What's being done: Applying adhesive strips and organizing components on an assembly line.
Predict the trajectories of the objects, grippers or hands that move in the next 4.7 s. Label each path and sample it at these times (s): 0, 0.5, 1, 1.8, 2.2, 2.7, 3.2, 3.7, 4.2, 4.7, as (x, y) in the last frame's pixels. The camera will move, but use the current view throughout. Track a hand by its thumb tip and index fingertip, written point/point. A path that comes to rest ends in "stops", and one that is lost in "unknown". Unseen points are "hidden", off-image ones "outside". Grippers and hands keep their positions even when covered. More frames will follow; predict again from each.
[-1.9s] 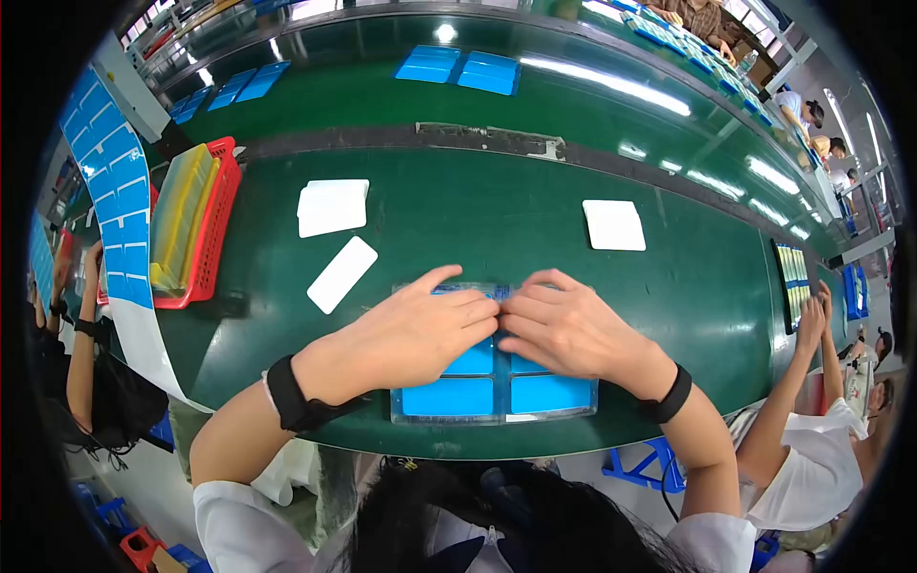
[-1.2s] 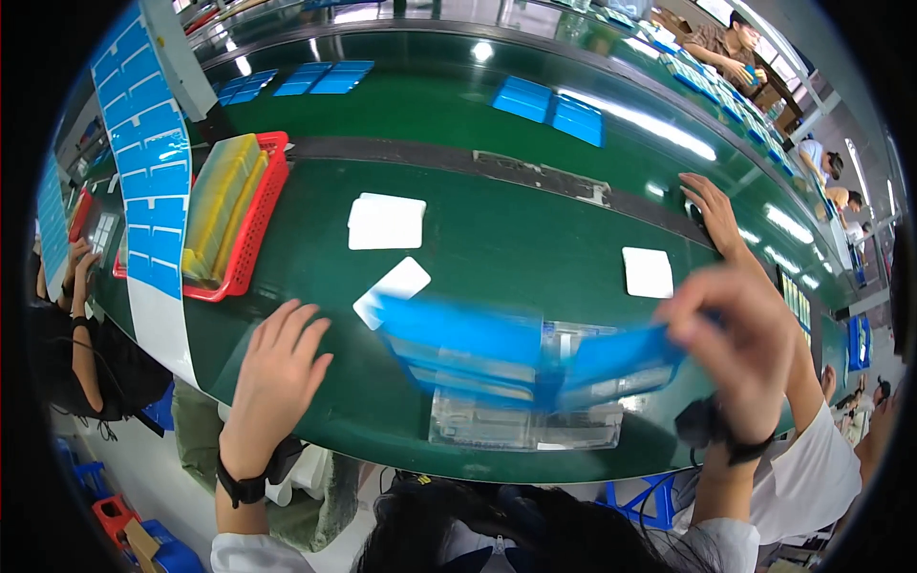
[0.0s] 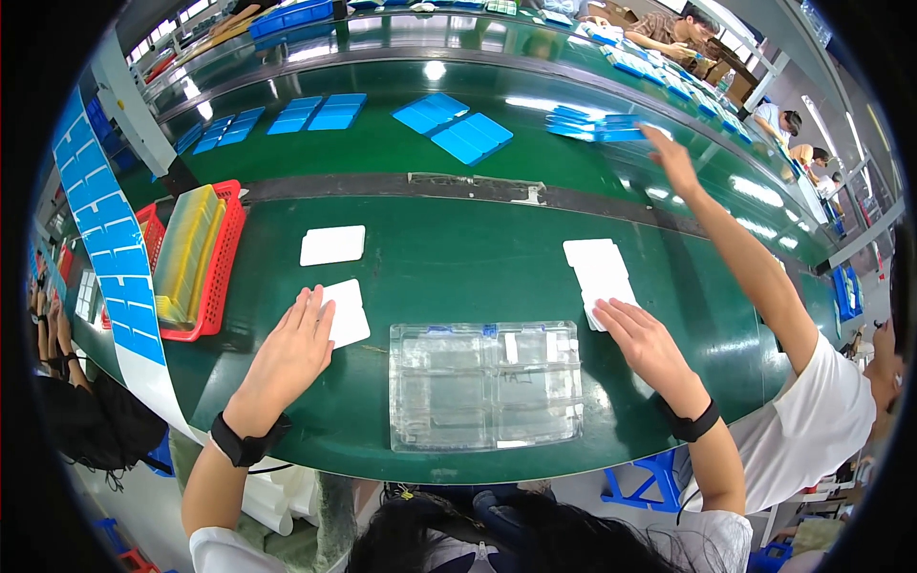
blue adhesive film sheet: (132, 318) (132, 318) (132, 318) (132, 318) (132, 318) (132, 318) (132, 318) (132, 318) (132, 318) (167, 354)
long backing strip of blue films: (122, 286) (122, 286) (122, 286) (122, 286) (122, 286) (122, 286) (122, 286) (122, 286) (140, 198) (66, 311)
white rounded card: (341, 308) (336, 310) (422, 351) (444, 352) stops
white rounded card: (612, 315) (610, 325) (533, 351) stops
white rounded card: hidden (333, 247) (333, 247) (333, 247) (329, 246) (404, 424) (447, 421) stops
white rounded card: hidden hidden (610, 340) (610, 340) (610, 340) (557, 425) (541, 418) (532, 426) stops
left hand: (324, 344)/(326, 301) (316, 338)/(328, 306) (401, 371)/(416, 349) (441, 446)/(441, 399) (331, 285)/(339, 250) (408, 455)/(422, 434) (496, 482)/(481, 422) (197, 417)/(173, 401) (130, 347)/(130, 343) (157, 493)/(151, 492)
right hand: (620, 335)/(604, 309) (624, 338)/(611, 323) (547, 375)/(537, 359) (520, 445)/(521, 398) (616, 360)/(613, 328) (559, 454)/(546, 428) (504, 478)/(526, 420) (528, 447)/(535, 408) (527, 436)/(539, 395) (156, 514)/(140, 476)

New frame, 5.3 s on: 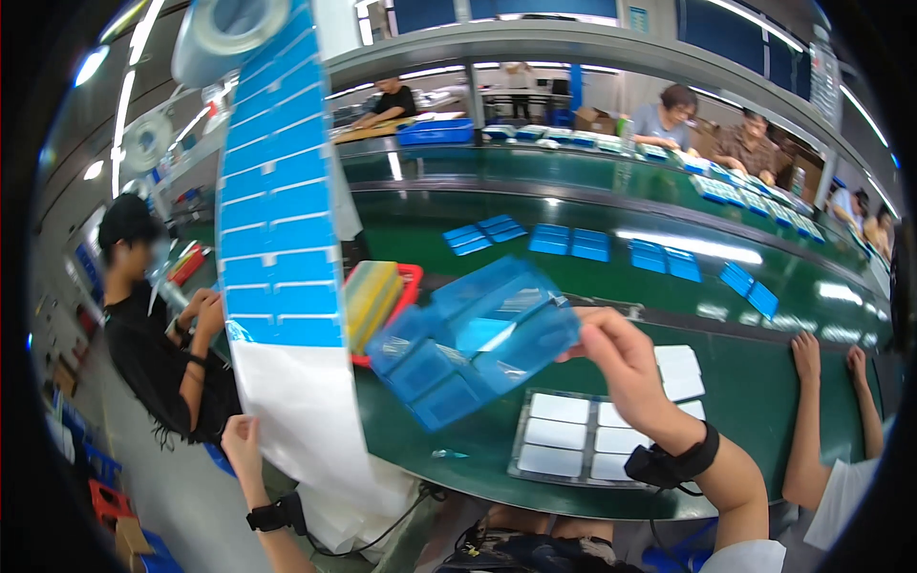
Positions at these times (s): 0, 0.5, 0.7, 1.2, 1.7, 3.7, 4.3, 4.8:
blue adhesive film sheet: (473, 341) (621, 424) (595, 434) (579, 438) stops
long backing strip of blue films: (278, 265) (352, 252) stops
left hand: (257, 422)/(249, 418) (610, 416)/(609, 395) (566, 417)/(566, 404) (511, 402)/(513, 406) (516, 416)/(514, 410) (508, 468)/(506, 460) (543, 481)/(556, 464) (544, 445)/(555, 429)
right hand: (584, 333)/(565, 334) (613, 487)/(627, 471) (691, 441)/(727, 400) (659, 435)/(656, 427) (652, 416)/(654, 403) (661, 434)/(675, 407) (601, 489)/(613, 468) (613, 478)/(615, 447)

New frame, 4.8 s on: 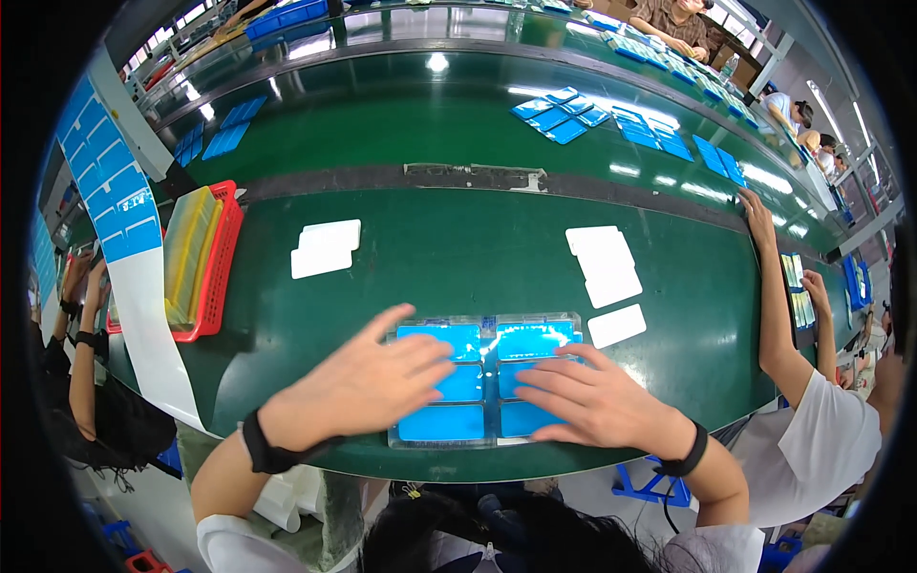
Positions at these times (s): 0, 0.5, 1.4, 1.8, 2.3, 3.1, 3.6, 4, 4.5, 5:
blue adhesive film sheet: (490, 380) (490, 379) (491, 393) (502, 382) (473, 387) (490, 391) (491, 369) (472, 349) (595, 111) (595, 111)
white rounded card: hidden hidden (563, 333) (536, 341) (527, 345) hidden hidden hidden hidden hidden
left hand: (432, 401)/(444, 375) (455, 359)/(477, 335) (542, 361)/(568, 350) (483, 368)/(504, 359) (404, 364)/(434, 356) (490, 359)/(514, 351) (401, 318)/(457, 259) unknown
right hand: (536, 437)/(532, 395) (579, 407)/(601, 357) (579, 339)/(575, 309) (574, 338)/(567, 325) (534, 391)/(551, 349) (628, 417)/(649, 383) (568, 398)/(593, 370) (524, 410)/(538, 379) (662, 144)/(687, 152) (623, 343)/(615, 295)

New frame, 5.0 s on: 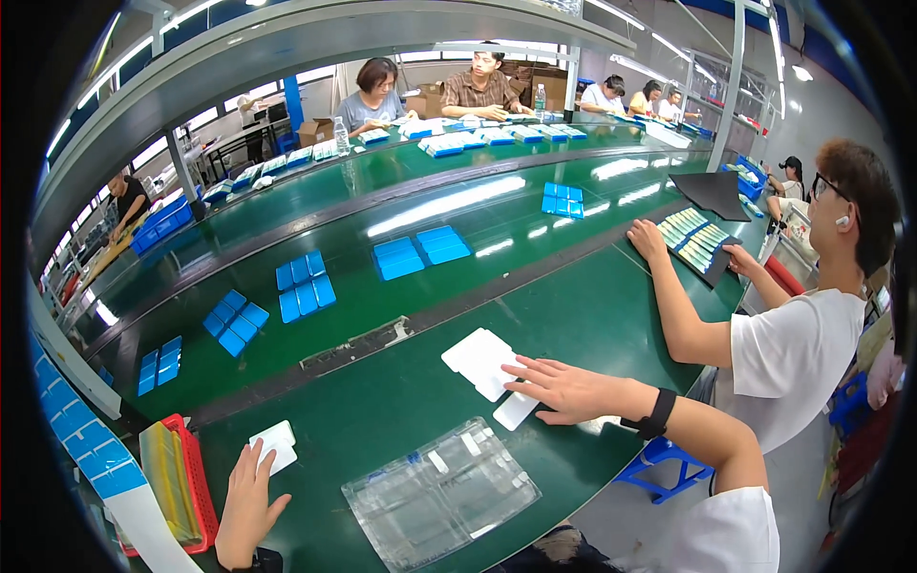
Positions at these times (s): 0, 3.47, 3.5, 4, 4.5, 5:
white rounded card: (275, 453) (260, 433) (259, 433) (258, 438) (250, 449) (270, 450)
white rounded card: (484, 365) (481, 373) (481, 373) (475, 371) (460, 376) (477, 370)
left hand: (284, 499)/(270, 455) (259, 463)/(261, 444) (260, 463)/(261, 444) (280, 456)/(261, 438) (274, 463)/(255, 451) (303, 461)/(278, 448)
right hand: (541, 411)/(508, 383) (477, 390)/(474, 379) (477, 390)/(475, 379) (470, 391)/(468, 379) (460, 396)/(458, 385) (484, 386)/(477, 374)

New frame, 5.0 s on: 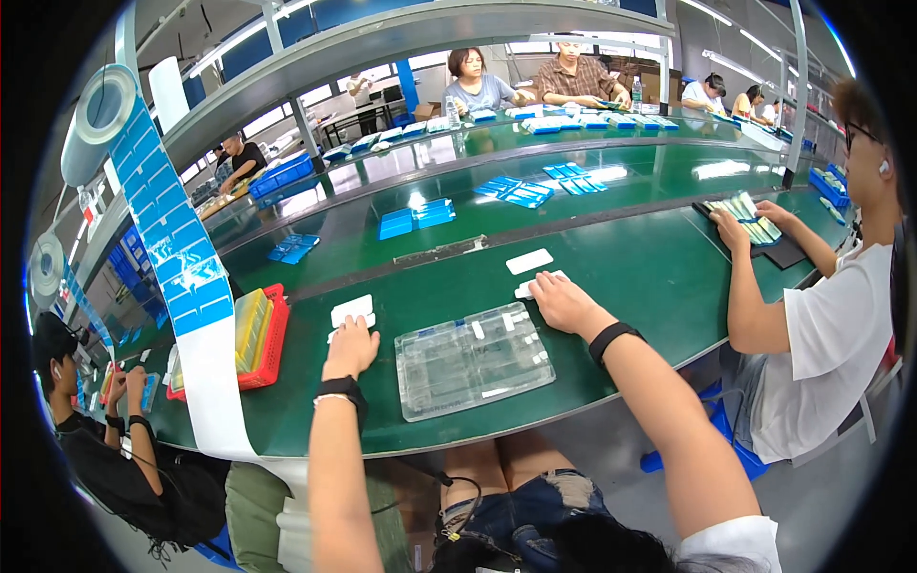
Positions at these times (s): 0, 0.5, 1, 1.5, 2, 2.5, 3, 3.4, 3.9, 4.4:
white rounded card: (352, 324) (350, 326) (423, 352) (430, 341) stops
white rounded card: (539, 285) (538, 293) (497, 329) stops
white rounded card: hidden hidden hidden (512, 355) (510, 355) (508, 353) (506, 353) (506, 351) (517, 348) (559, 283)
white rounded card: hidden hidden hidden (500, 372) (517, 385) (504, 366) stops
left hand: (377, 336)/(360, 324) (340, 334)/(345, 329) (423, 380)/(433, 355) (432, 408)/(441, 379) (454, 451)/(451, 420) (504, 457)/(460, 410) (502, 465)/(468, 417) (500, 458)/(466, 413) (506, 458)/(471, 408) (508, 454)/(473, 407)
right hand: (542, 299)/(539, 290) (552, 291)/(550, 291) (514, 356)/(493, 337) (531, 381)/(509, 360) (539, 414)/(530, 388) (528, 389)/(517, 342) (527, 370)/(510, 344) (520, 356)/(510, 333) (524, 340)/(523, 330) (561, 272)/(563, 268)

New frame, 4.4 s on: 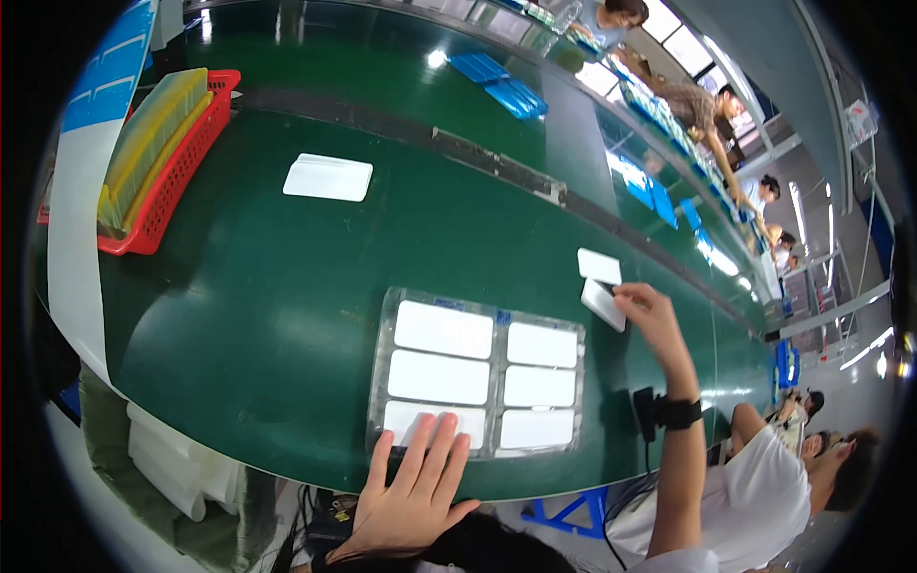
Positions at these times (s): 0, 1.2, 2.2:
blue adhesive film sheet: (100, 83) (100, 83) (120, 356)
long backing strip of blue films: (89, 129) (89, 129) (71, 253)
left hand: (470, 505)/(457, 438) (473, 426)/(477, 339) (251, 509)/(248, 503)
right hand: (619, 301)/(619, 293) (519, 478)/(548, 429) (157, 431)/(174, 406)

